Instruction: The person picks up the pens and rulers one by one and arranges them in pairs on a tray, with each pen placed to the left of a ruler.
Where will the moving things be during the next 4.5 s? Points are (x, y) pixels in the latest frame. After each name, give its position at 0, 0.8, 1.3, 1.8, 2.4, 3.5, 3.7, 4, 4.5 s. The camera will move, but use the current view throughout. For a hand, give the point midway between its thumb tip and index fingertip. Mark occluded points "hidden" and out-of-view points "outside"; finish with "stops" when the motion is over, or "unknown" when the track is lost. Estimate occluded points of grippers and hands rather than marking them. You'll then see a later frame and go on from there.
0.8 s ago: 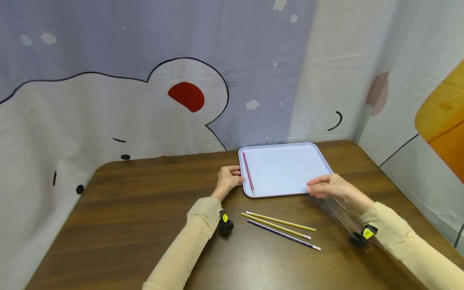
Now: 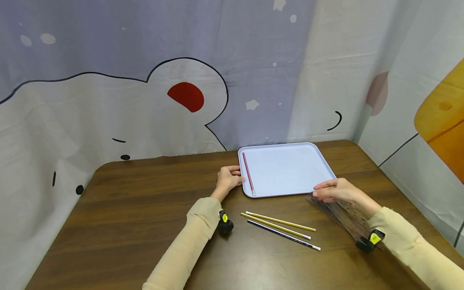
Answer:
right hand: (310, 190) (317, 195) (320, 199) (322, 200) (324, 204) (334, 200) (336, 198) (340, 197) (347, 197)

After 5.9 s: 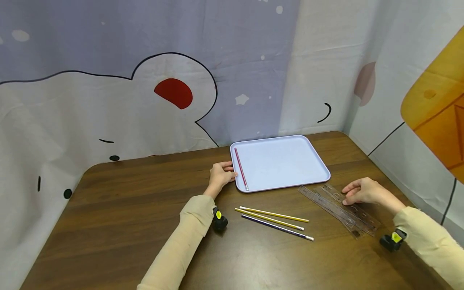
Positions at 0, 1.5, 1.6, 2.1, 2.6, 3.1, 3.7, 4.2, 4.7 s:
short clear plastic ruler: (352, 206) (351, 206) (351, 205) (351, 205) (353, 204) (353, 203) (355, 198) (347, 195) (338, 191)
right hand: (339, 198) (340, 199) (339, 199) (340, 198) (339, 195) (340, 194) (339, 188) (334, 184) (327, 181)

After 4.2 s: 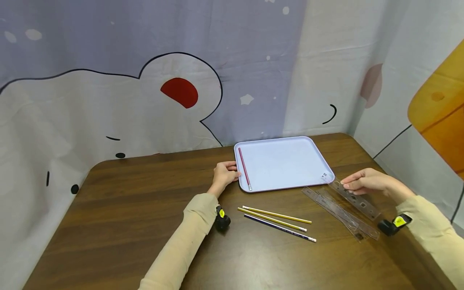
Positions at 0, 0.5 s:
short clear plastic ruler: (351, 197) (342, 192)

